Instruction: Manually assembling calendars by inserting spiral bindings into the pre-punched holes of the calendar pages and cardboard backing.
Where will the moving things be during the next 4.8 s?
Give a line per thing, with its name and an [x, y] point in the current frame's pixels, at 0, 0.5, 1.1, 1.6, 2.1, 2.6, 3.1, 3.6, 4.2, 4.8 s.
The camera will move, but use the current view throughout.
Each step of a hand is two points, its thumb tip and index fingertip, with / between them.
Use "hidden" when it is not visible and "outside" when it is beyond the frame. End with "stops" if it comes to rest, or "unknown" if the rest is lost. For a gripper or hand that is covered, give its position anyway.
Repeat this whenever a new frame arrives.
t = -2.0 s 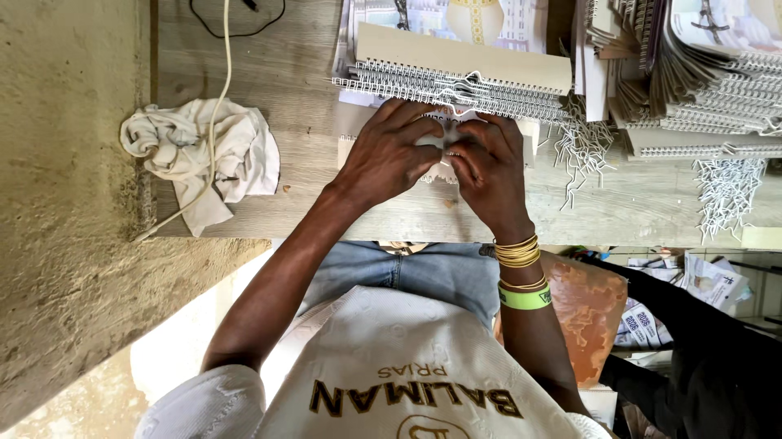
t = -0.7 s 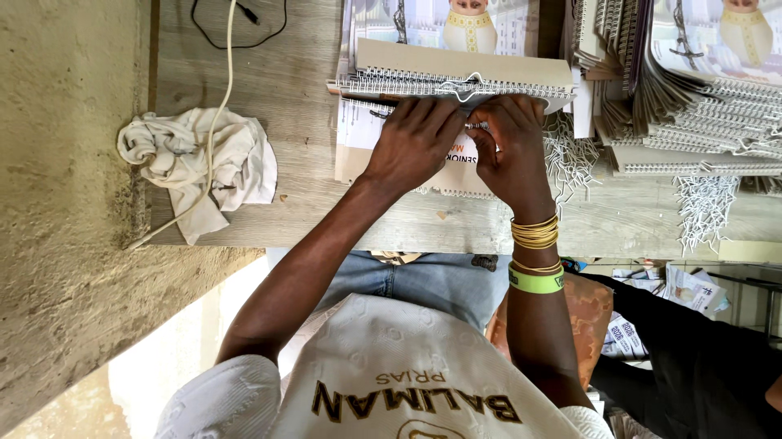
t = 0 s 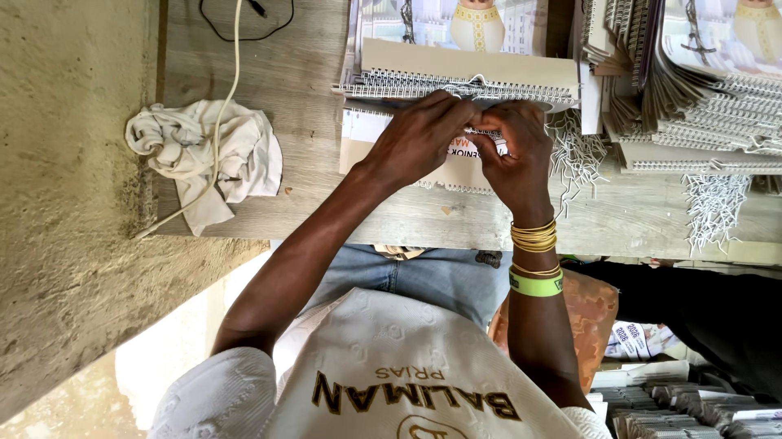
white wire hanger hook: [477, 130] [478, 134] [489, 135] [471, 126] [478, 133] [468, 150] stops
white wire hanger hook: hidden hidden hidden hidden hidden [601, 210] [571, 205] [570, 200] [518, 218] [471, 183]
stack of spiral-bound calendars: [459, 59] [465, 61] [467, 69] [466, 62] [469, 72] [473, 77] [463, 83] [464, 81] [460, 86] [463, 91]
left hand: [463, 126]/[470, 124] [460, 131]/[464, 128] [474, 121]/[462, 130] [476, 140]/[477, 140] [460, 133]/[459, 135] [440, 142]/[454, 139] [444, 145]/[452, 146] [447, 147]/[453, 142] [417, 189]/[437, 167] [432, 172]/[432, 173]
right hand: [467, 129]/[477, 122] [470, 132]/[480, 126] [481, 129]/[484, 125] [485, 127]/[486, 122] [481, 132]/[485, 128] [519, 155]/[524, 151] [577, 214]/[579, 214] [566, 217]/[566, 225] [531, 236]/[528, 226] [500, 187]/[497, 188]

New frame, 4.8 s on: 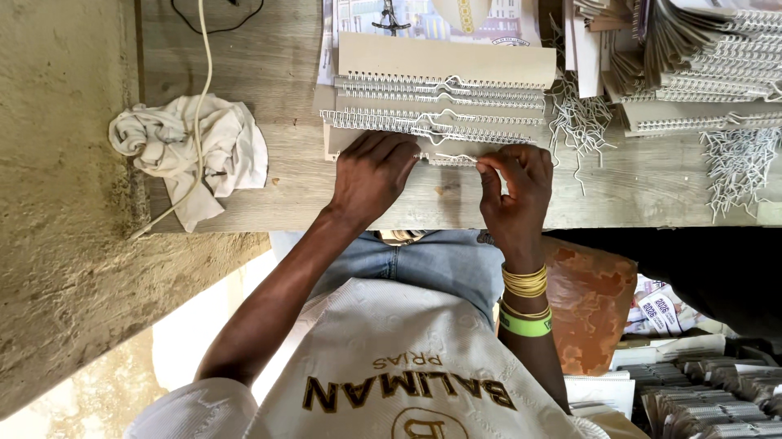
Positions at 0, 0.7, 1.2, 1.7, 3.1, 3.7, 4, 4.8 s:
white wire hanger hook: [450, 157] [426, 156] [427, 157] [443, 154] [452, 145] [435, 146] [437, 151] [473, 155]
left hand: [415, 150]/[415, 151] [417, 148]/[412, 149] [422, 149]/[417, 146] [448, 158]/[442, 159] [458, 140]/[446, 145] [407, 143]/[412, 147] [422, 149]/[423, 155] [469, 150]/[466, 149]
right hand: [485, 160]/[480, 161] [446, 159]/[444, 164] [441, 160]/[448, 148] [453, 147]/[455, 149] [455, 139]/[458, 149] [455, 143]/[459, 155] [474, 150]/[473, 149] [474, 147]/[480, 148]

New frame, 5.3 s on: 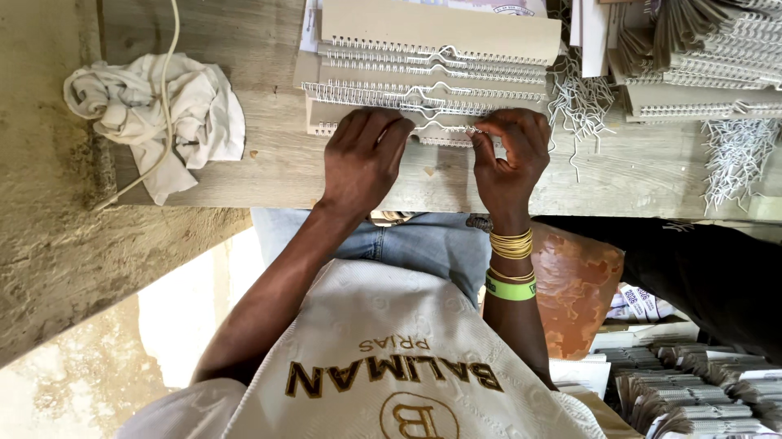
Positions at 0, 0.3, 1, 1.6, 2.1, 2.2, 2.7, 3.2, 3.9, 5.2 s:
white wire hanger hook: [436, 124] [436, 126] [437, 125] [438, 124] [440, 138] [445, 125] [448, 109] [448, 109] [448, 109] hidden
white wire hanger hook: hidden hidden hidden hidden hidden hidden [554, 158] [512, 168] [438, 132] [416, 129]
stack of spiral-bound calendars: [433, 41] [433, 41] [433, 41] [433, 41] [433, 41] [433, 41] [442, 28] outside [443, 8] outside
left hand: [407, 124]/[410, 127] [404, 123]/[409, 128] [425, 126]/[422, 130] [415, 122]/[412, 125] [404, 128]/[412, 133] [410, 126]/[418, 132] [420, 110]/[437, 107] [398, 165]/[423, 117] [390, 136]/[397, 132] [401, 107]/[402, 114]
right hand: [471, 122]/[475, 125] [468, 123]/[475, 126] [470, 121]/[476, 125] [471, 119]/[477, 123] [471, 137]/[473, 140] [479, 127]/[481, 130] [554, 168]/[566, 167] [525, 176]/[523, 175] [470, 137]/[459, 133] [433, 139]/[436, 131]

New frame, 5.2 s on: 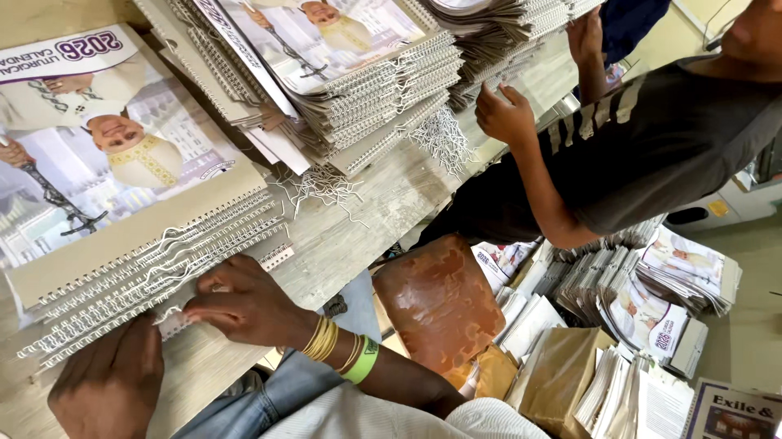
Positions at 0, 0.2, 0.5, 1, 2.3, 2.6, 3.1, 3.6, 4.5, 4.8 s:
white wire hanger hook: [171, 313] [189, 301] [190, 296] [192, 287] [197, 283] [191, 280] [191, 281] hidden hidden hidden
white wire hanger hook: hidden hidden hidden hidden hidden hidden hidden hidden [317, 235] [192, 293]
stack of spiral-bound calendars: [110, 189] [102, 202] [102, 209] [105, 211] [109, 203] [105, 205] [111, 206] [126, 201] [107, 176] [114, 212]
left hand: [141, 310]/[150, 313] [167, 312]/[164, 308] [165, 304]/[178, 309] [168, 291]/[182, 290] [184, 289]/[189, 290] [179, 283]/[183, 284] [185, 312]/[188, 312] [198, 321]/[201, 287] [170, 306]/[175, 303] [157, 309]/[166, 307]
right hand: [198, 306]/[186, 303] [208, 297]/[197, 282] [192, 293]/[189, 289] [194, 284]/[192, 282] [198, 282]/[190, 276] [190, 280]/[187, 278] [193, 274]/[189, 270] [346, 223]/[349, 221] [332, 242]/[328, 235] [225, 279]/[208, 286]

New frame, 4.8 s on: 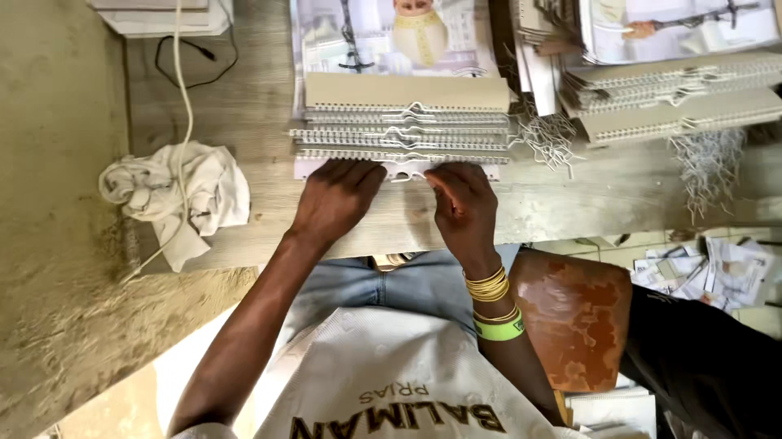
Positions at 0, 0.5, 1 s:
white wire hanger hook: [407, 176] [410, 150] [403, 121]
stack of spiral-bound calendars: [401, 71] [391, 68] [385, 56]
left hand: [375, 172]/[380, 174] [382, 178]/[392, 159] [352, 190]/[330, 154]
right hand: [438, 182]/[426, 179] [433, 150]/[426, 148] [432, 127]/[423, 126]

